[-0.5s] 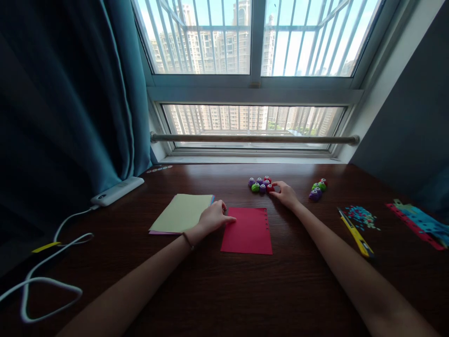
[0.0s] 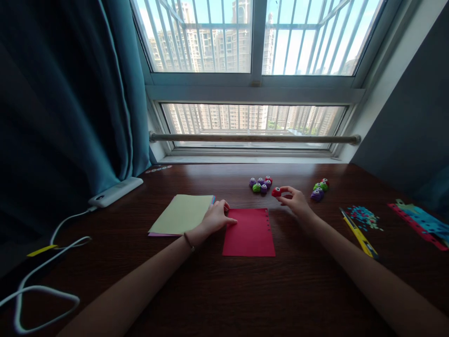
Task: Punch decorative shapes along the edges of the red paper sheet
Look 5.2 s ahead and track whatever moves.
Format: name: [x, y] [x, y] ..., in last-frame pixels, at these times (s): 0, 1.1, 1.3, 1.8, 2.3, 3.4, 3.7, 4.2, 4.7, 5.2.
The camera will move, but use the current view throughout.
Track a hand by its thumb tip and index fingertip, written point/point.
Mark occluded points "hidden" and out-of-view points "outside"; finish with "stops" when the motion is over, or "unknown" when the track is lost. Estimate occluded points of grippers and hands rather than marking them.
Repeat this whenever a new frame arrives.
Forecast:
red paper sheet: [249, 232] [250, 221] stops
red craft punch: [277, 192] [279, 217] [278, 220] [276, 222] [277, 220] [277, 219] [277, 219] [277, 218] [276, 221] [275, 223]
left hand: [236, 221]/[228, 211] [238, 205]/[235, 207] [238, 205]/[235, 206] [238, 205]/[233, 208] [238, 205]/[233, 208] [237, 204]/[233, 206] [236, 204]/[234, 205] [237, 204]/[233, 206] stops
right hand: [275, 197]/[277, 192] [279, 225]/[281, 220] [278, 228]/[280, 221] [279, 228]/[277, 221] [278, 228]/[278, 219] [278, 226]/[279, 218] [278, 226]/[280, 219] [281, 224]/[277, 215] [280, 227]/[275, 217] [279, 227]/[274, 218]

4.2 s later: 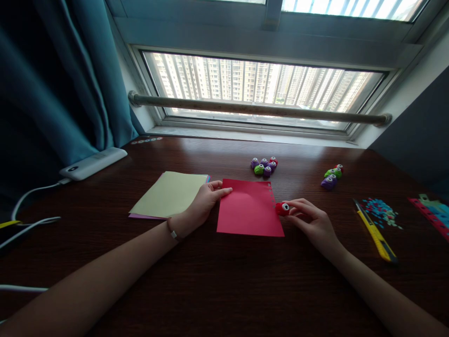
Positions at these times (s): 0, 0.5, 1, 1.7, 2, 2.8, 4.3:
red paper sheet: [249, 207] [249, 207] [250, 209] [249, 216] [249, 215] [250, 214] hidden
red craft punch: [283, 209] [280, 213] [279, 214] [278, 219] stops
left hand: [234, 189]/[230, 190] [235, 189]/[230, 189] [238, 192]/[231, 194] [242, 198]/[231, 204] [241, 198]/[229, 204] [239, 198]/[238, 189] unknown
right hand: [287, 216]/[283, 205] [285, 220]/[281, 208] [284, 220]/[279, 208] [282, 225]/[277, 215] [282, 226]/[277, 216] [281, 227]/[277, 214] [281, 228]/[277, 218]

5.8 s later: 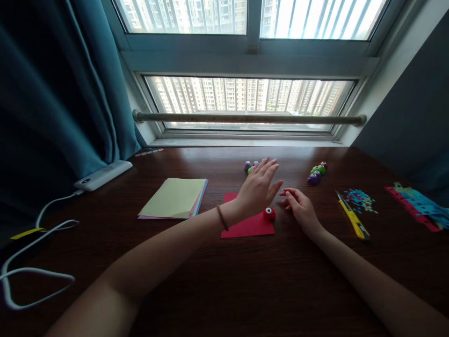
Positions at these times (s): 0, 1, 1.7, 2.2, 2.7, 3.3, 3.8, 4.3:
red craft punch: [269, 214] [269, 214] [269, 214] [269, 214] [269, 214] [269, 214] [277, 204] [299, 185]
right hand: [285, 192]/[282, 191] [261, 174]/[260, 169] [262, 182]/[261, 178] [261, 183]/[260, 178] [263, 174]/[264, 171] [273, 217]/[274, 191] [280, 207]/[279, 187] [298, 188]/[306, 178]

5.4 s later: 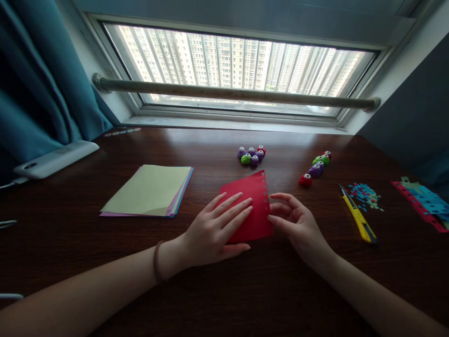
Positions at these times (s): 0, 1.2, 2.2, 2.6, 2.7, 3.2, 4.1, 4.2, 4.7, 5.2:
red paper sheet: [247, 208] [238, 209] [263, 205] [246, 214] [243, 216] [249, 226] [246, 227] [246, 227] [242, 226] [238, 227]
left hand: [246, 244]/[253, 211] [238, 252]/[256, 248] [247, 248]/[257, 231] [254, 249]/[252, 247] [253, 250]/[252, 249] [254, 257]/[255, 257] [253, 255]/[251, 253] [254, 256]/[250, 255] [253, 258]/[250, 260] [252, 259]/[250, 262]
right hand: [270, 218]/[272, 198] [269, 221]/[271, 205] [272, 223]/[270, 205] [257, 246]/[260, 233] [256, 247]/[258, 234] [257, 256]/[254, 235] [256, 265]/[257, 239] stops

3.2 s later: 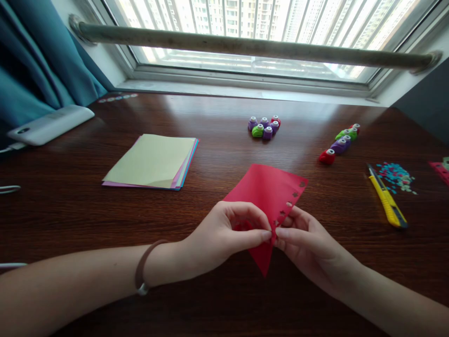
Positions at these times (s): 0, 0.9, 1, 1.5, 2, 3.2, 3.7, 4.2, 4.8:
red paper sheet: [264, 202] [261, 204] [260, 203] [255, 202] [251, 202] [248, 207] [252, 211] stops
tiny red paper cutout: hidden hidden hidden hidden hidden [268, 243] [263, 218] stops
left hand: [271, 236]/[273, 236] [271, 234]/[269, 232] [272, 235]/[267, 234] [270, 237]/[266, 239] [268, 238]/[266, 241] [268, 245]/[270, 254] [263, 221]/[259, 224] stops
right hand: [276, 235]/[271, 212] [275, 244]/[274, 217] [273, 244]/[274, 215] [271, 241]/[272, 215] [271, 242]/[272, 216] [270, 244]/[272, 206] [275, 232]/[276, 193] [276, 225]/[275, 196] [280, 224]/[278, 203]

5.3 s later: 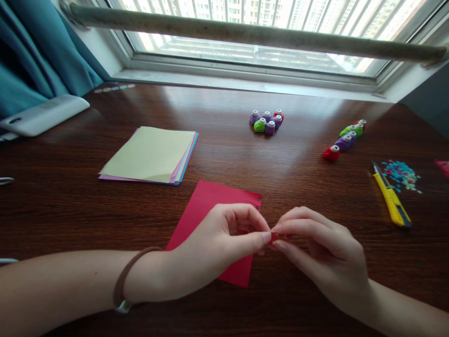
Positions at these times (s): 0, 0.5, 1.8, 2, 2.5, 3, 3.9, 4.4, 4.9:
red paper sheet: [213, 225] [213, 225] [213, 225] [213, 225] [213, 225] [213, 225] [213, 225] [239, 229] [249, 220]
purple craft punch: [270, 128] [270, 128] [270, 128] [270, 128] [270, 128] [270, 128] [270, 128] [268, 127] [280, 132]
left hand: [277, 239]/[273, 241] [273, 232]/[272, 235] [255, 241]/[277, 233] [255, 242]/[279, 234] [256, 242]/[280, 232] [256, 239]/[283, 233] [261, 245]/[280, 233] [268, 257]/[265, 222] [255, 258]/[261, 198]
right hand: [281, 243]/[277, 240] [279, 231]/[275, 232] [423, 150]/[415, 148] [438, 160]/[432, 162] [374, 157]/[363, 152] outside/[442, 152] [325, 167]/[324, 153] [274, 136]/[275, 123] [281, 138]/[285, 127]

